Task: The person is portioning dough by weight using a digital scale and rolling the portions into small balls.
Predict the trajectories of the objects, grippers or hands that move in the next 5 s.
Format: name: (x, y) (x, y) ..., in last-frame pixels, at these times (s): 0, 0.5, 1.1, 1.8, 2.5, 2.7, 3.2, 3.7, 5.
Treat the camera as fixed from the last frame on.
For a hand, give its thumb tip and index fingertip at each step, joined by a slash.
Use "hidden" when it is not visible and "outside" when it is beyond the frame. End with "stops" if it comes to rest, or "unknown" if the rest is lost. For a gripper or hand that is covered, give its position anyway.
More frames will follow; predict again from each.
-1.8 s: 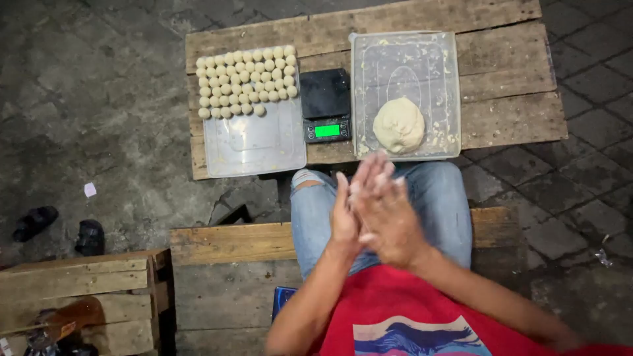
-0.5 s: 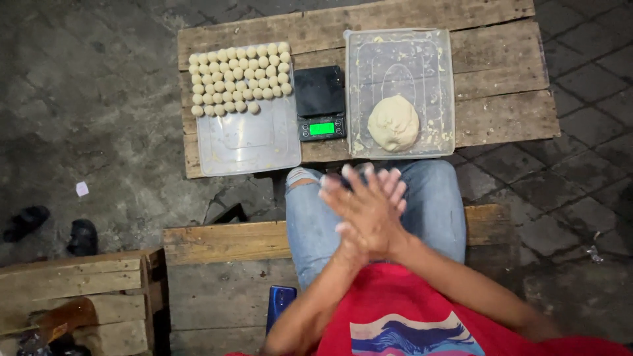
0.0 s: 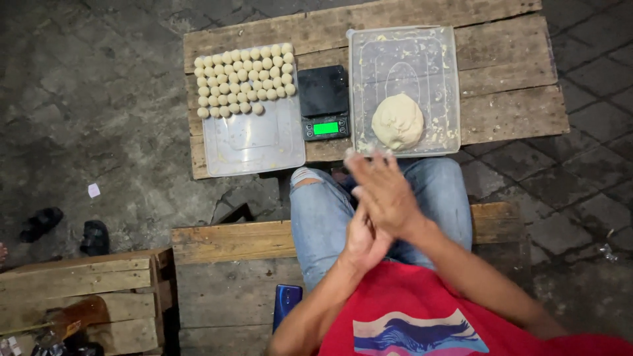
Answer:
left hand: (361, 194)/(383, 184) (342, 185)/(367, 170) (327, 173)/(351, 147) (331, 188)/(357, 171) (323, 189)/(350, 164) (322, 189)/(348, 162) (330, 191)/(352, 162) (326, 184)/(350, 160) (345, 207)/(354, 178)
right hand: (355, 191)/(348, 163) (360, 201)/(347, 173) (332, 245)/(325, 206) (357, 220)/(344, 187) (341, 210)/(336, 180) (339, 255)/(328, 221) (338, 245)/(333, 214) (342, 225)/(332, 192) (348, 219)/(336, 195)

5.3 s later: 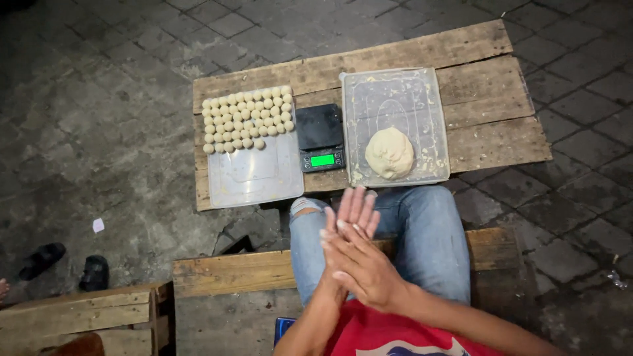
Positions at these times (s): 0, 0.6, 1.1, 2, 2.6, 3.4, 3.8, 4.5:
left hand: (328, 210)/(352, 189) (338, 210)/(358, 195) (351, 215)/(365, 205) (278, 170)/(272, 172) (270, 145)/(256, 152) (267, 148)/(257, 154) (267, 153)/(252, 150) (272, 146)/(265, 143)
right hand: (335, 273)/(324, 244) (343, 234)/(333, 214) (345, 218)/(338, 192) (427, 191)/(432, 174) stops

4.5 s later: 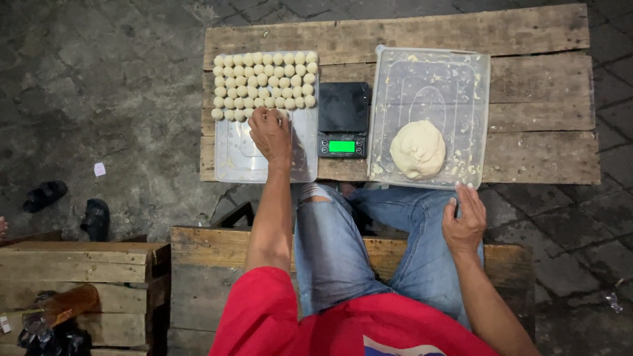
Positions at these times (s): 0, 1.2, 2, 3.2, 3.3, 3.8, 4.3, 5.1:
small irregular piece of dough: hidden hidden hidden (440, 182) (445, 186) (436, 190) (413, 195) (399, 198)
left hand: (284, 120)/(277, 117) (402, 181)/(400, 184) (402, 178)/(401, 182) (404, 183)/(400, 181) (405, 183)/(400, 180) (422, 211)/(413, 193) (414, 200)/(409, 194) (408, 204)/(401, 192)
right hand: (454, 200)/(457, 186) (457, 193)/(462, 177) (421, 167)/(419, 154) (440, 183)/(449, 181) (445, 187)/(454, 183) (441, 195)/(446, 188) (438, 209)/(425, 197) (415, 225)/(420, 201)

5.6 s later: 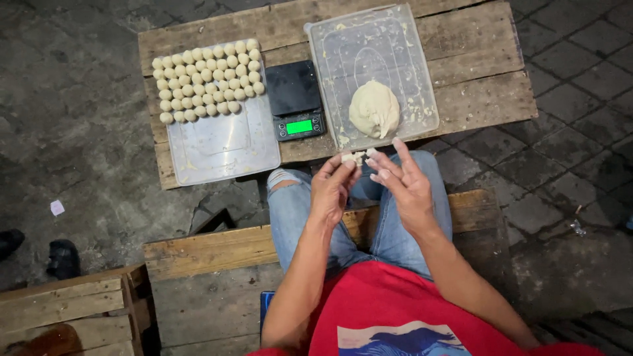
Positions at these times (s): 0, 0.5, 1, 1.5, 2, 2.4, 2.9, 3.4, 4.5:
small irregular piece of dough: (352, 158) (314, 121) (297, 91) stops
left hand: (351, 162)/(349, 154) (316, 121)/(309, 116) (296, 94)/(285, 84) (343, 114)/(336, 107) (383, 131)/(379, 126) (373, 130)/(369, 125) (359, 143)/(357, 140) (346, 158)/(350, 150) (299, 86)/(295, 82)
right hand: (382, 174)/(396, 140) (413, 157)/(428, 137) (420, 167)/(428, 152) (414, 165)/(421, 153) (411, 165)/(416, 155) (382, 134)/(382, 118) (380, 132)/(384, 111) (358, 154)/(361, 144) (404, 163)/(403, 157)

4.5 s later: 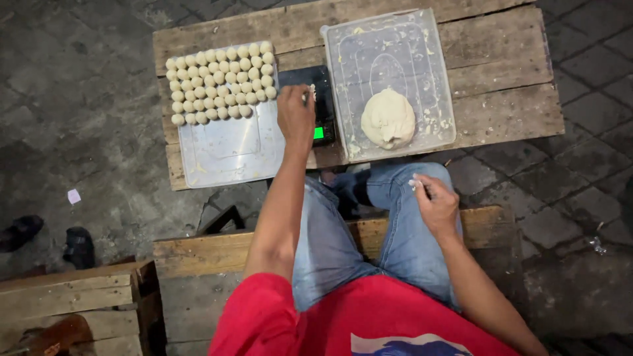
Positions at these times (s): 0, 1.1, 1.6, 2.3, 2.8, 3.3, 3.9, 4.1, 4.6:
left hand: (311, 95)/(307, 92) (363, 197)/(365, 194) (373, 202)/(366, 205) (386, 148)/(377, 139) (387, 144)/(383, 145) (370, 144)/(367, 145) (306, 106)/(306, 103) (307, 105)/(302, 102) (306, 113)/(293, 109)

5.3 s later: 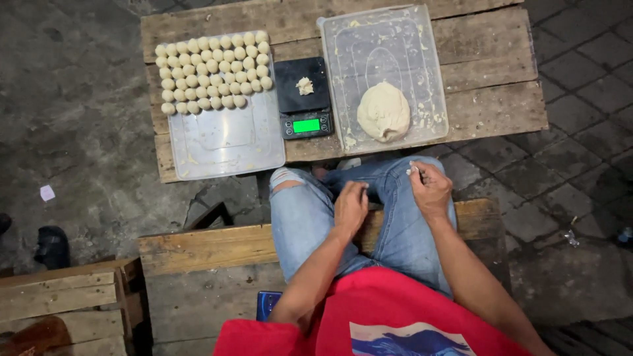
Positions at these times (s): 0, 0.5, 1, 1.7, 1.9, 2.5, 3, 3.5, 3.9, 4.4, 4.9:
small irregular piece of dough: (305, 86) (305, 86) (299, 75) (371, 226) (368, 223) (366, 237) (374, 227) hidden hidden hidden hidden
left hand: (365, 190)/(367, 186) (308, 105)/(301, 80) (299, 77)/(299, 82) (371, 240)/(369, 224) (365, 235)/(362, 222) (354, 234)/(357, 231) (362, 233)/(356, 217) (367, 220)/(381, 232) (355, 223)/(358, 192) (321, 196)/(347, 171) (308, 199)/(337, 170)
right hand: (415, 169)/(413, 164) (418, 168)/(416, 162) (419, 166)/(416, 160) (376, 231)/(376, 216) (373, 229)/(374, 219) (370, 245)/(369, 227) (372, 233)/(375, 224) (362, 228)/(358, 190) (344, 248)/(329, 195) (347, 255)/(346, 204) (313, 278)/(308, 234)

